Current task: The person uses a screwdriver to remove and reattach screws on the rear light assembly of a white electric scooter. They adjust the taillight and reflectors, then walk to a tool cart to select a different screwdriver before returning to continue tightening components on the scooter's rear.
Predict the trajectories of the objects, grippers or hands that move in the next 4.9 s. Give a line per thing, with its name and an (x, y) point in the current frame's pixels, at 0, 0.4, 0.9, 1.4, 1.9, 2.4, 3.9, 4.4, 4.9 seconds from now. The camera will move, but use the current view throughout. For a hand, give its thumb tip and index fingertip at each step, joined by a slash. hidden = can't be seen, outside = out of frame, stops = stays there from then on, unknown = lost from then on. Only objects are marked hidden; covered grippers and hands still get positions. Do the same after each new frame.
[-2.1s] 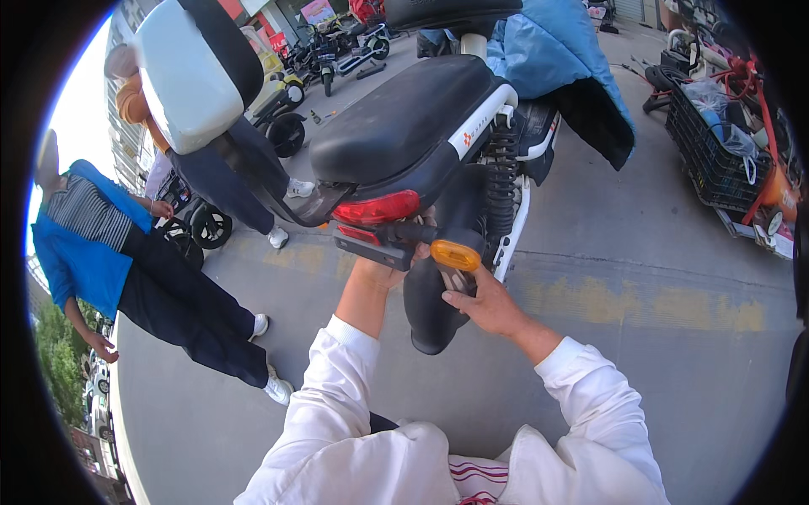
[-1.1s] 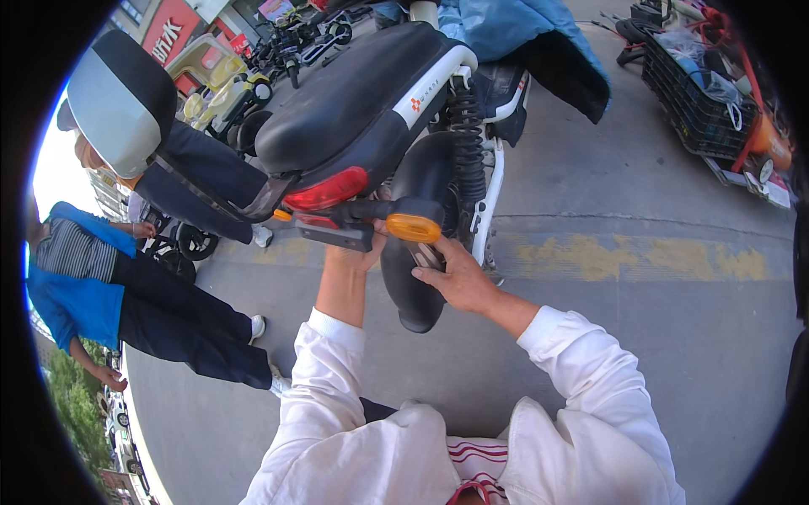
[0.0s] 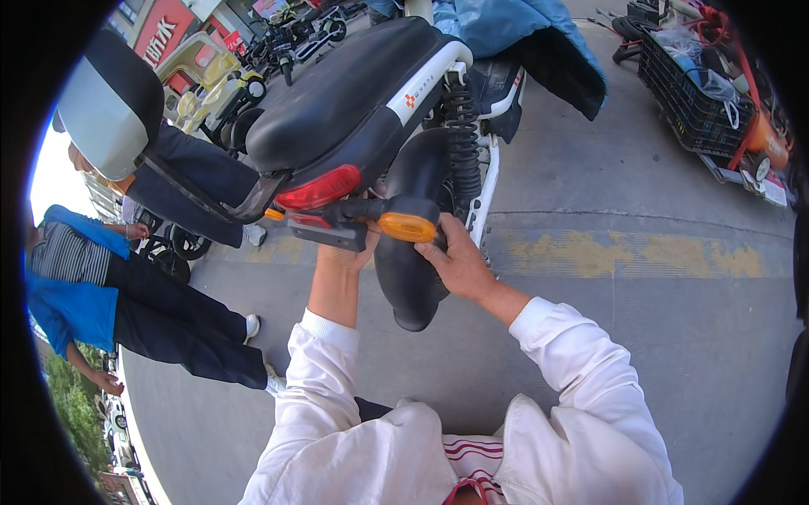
brown-handled screwdriver: (437, 236) (418, 251) (446, 245) (505, 220) (497, 221) (485, 222) (454, 233) (497, 236) (472, 305)
left hand: (343, 202)/(361, 183) (336, 202)/(356, 187) (343, 210)/(355, 189) (361, 212)/(367, 201) (353, 201)/(351, 189) (361, 209)/(363, 182) (306, 183)/(329, 165) (331, 191)/(338, 174) (340, 180)/(334, 198)
right hand: (419, 246)/(429, 224) (409, 262)/(423, 239) (453, 272)/(462, 254) (502, 263)/(508, 243) (488, 265)/(491, 248) (470, 271)/(471, 251) (450, 273)/(453, 257) (474, 307)/(453, 295) (473, 349)/(479, 338)

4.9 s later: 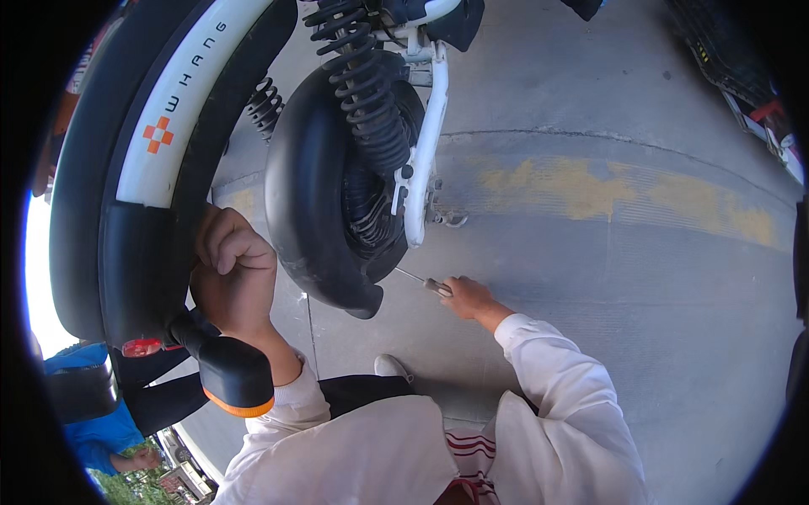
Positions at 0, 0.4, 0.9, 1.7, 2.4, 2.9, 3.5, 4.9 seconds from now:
brown-handled screwdriver: (427, 283) (408, 265) hidden hidden hidden hidden hidden hidden
left hand: (187, 229)/(191, 255) (286, 312)/(292, 321) (107, 404)/(105, 406) unknown
right hand: (443, 304)/(450, 287) (396, 383)/(408, 370) (217, 496)/(235, 488) unknown

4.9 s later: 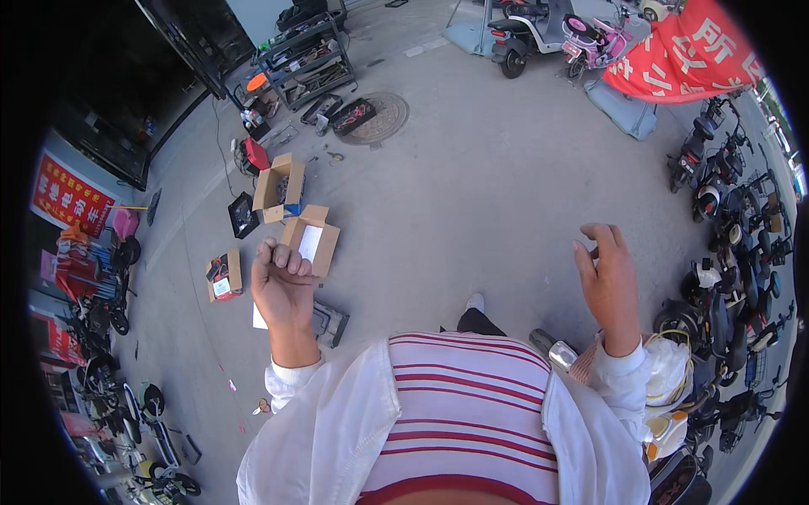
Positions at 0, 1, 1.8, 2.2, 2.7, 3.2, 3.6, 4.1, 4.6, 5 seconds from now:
cordless drill with battery pack: hidden hidden (310, 17) (310, 17) (310, 17) (273, 43) stops
left hand: (259, 251)/(266, 250) outside outside outside (308, 8)/(309, 8) (310, 10)/(310, 10) (314, 7)/(314, 6) (312, 8)/(312, 9) (308, 9)/(308, 10) (300, 8)/(300, 9)
right hand: (571, 249)/(582, 236) outside outside outside (322, 6)/(324, 8) (285, 41)/(273, 41) (282, 37)/(270, 42) (271, 39)/(263, 43) (303, 25)/(294, 26) (315, 20)/(307, 20)

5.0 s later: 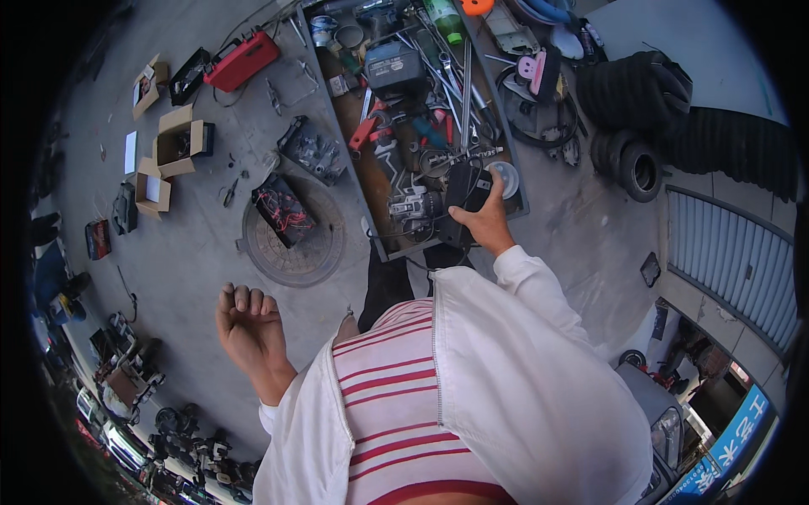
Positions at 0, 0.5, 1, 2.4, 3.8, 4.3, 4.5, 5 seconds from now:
blue-handled screwdriver: hidden hidden hidden (373, 124) (290, 322) (277, 324) (287, 354) (263, 440)
black charger box with cable: (464, 202) (480, 225) (462, 182) (462, 182) (462, 182) hidden hidden hidden
left hand: (220, 293)/(228, 288) (219, 280)/(226, 274) (218, 310)/(222, 304) (256, 350)/(261, 344) (287, 322)/(289, 301) (301, 324)/(278, 302) (310, 350)/(285, 332) (273, 436)/(251, 434)
right hand: (455, 210)/(495, 170) (470, 229)/(519, 203) (388, 158)/(387, 129) (384, 118)/(382, 105) (359, 116)/(355, 118) (262, 265)/(249, 275) (263, 311)/(252, 317) (262, 429)/(248, 442)

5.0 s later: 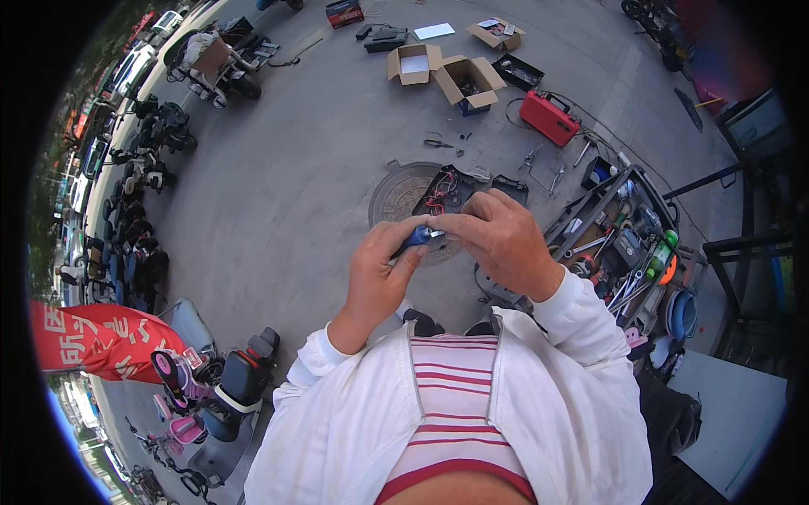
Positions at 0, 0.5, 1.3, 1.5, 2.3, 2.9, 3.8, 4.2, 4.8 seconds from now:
blue-handled screwdriver: (423, 235) (233, 213) (217, 94) (220, 77) outside outside outside outside outside
left hand: (422, 247)/(424, 219) (240, 227)/(234, 207) (212, 94)/(226, 89) (215, 75)/(224, 71) outside outside outside outside outside
right hand: (457, 235)/(438, 218) (249, 203)/(222, 181) (214, 76)/(219, 81) (217, 65)/(222, 70) outside outside outside outside outside

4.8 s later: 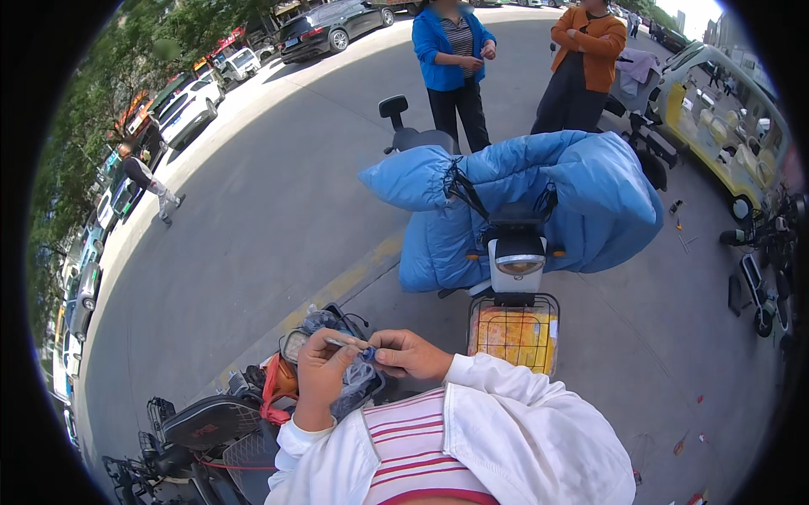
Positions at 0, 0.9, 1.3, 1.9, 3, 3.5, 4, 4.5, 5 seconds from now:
blue-handled screwdriver: (365, 352) (296, 150) (297, 112) (328, 100) (407, 166) (412, 154) (407, 150) (407, 152) (411, 148)
left hand: (356, 346)/(354, 344) (291, 144)/(293, 142) (292, 109)/(294, 110) (320, 47)/(326, 46) (396, 162)/(404, 161) (412, 146)/(418, 149) stops
right hand: (377, 350)/(372, 361) (300, 151)/(297, 156) (298, 115)/(297, 120) (326, 100)/(326, 101) (403, 166)/(404, 168) (407, 156)/(411, 158) (403, 157)/(406, 156) (404, 157)/(405, 157) (408, 154)/(410, 153)

